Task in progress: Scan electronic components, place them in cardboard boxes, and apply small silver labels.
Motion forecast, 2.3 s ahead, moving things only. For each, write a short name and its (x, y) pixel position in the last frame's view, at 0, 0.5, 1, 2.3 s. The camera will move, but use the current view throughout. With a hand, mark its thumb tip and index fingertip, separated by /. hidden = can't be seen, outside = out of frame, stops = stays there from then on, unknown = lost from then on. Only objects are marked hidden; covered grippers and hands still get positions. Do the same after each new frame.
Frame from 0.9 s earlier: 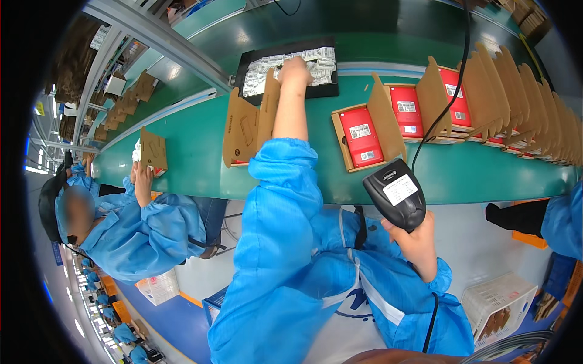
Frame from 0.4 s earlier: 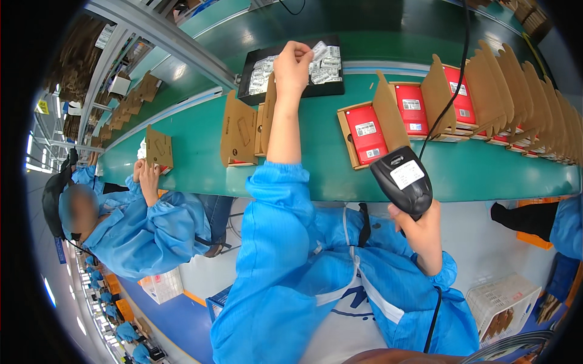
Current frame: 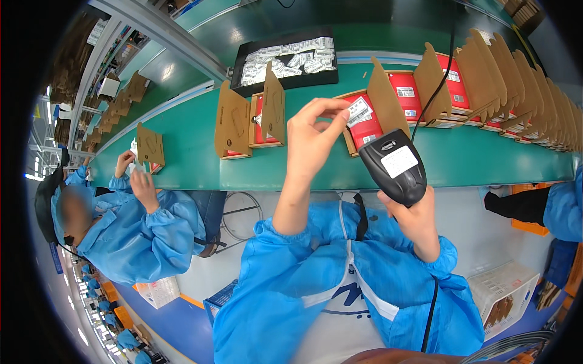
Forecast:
black barcode scanner: (394, 167) (421, 192) (408, 192) (399, 189)
open cardboard box with red insert: (370, 121) (370, 119) (284, 122) (228, 128)
open cardboard box with red insert: (408, 96) (408, 96) (408, 96) (361, 117)
open cardboard box with red insert: (268, 114) (268, 114) (256, 116) (199, 131)
open cardboard box with printed lid: (233, 125) (233, 125) (218, 130) (173, 143)
left hand: (345, 113)/(346, 105) (379, 141)/(368, 107) (304, 144)/(280, 107) (344, 115)/(331, 107)
right hand: (378, 199)/(383, 185) (404, 221)/(414, 200) (396, 221)/(408, 187) (387, 215)/(394, 199)

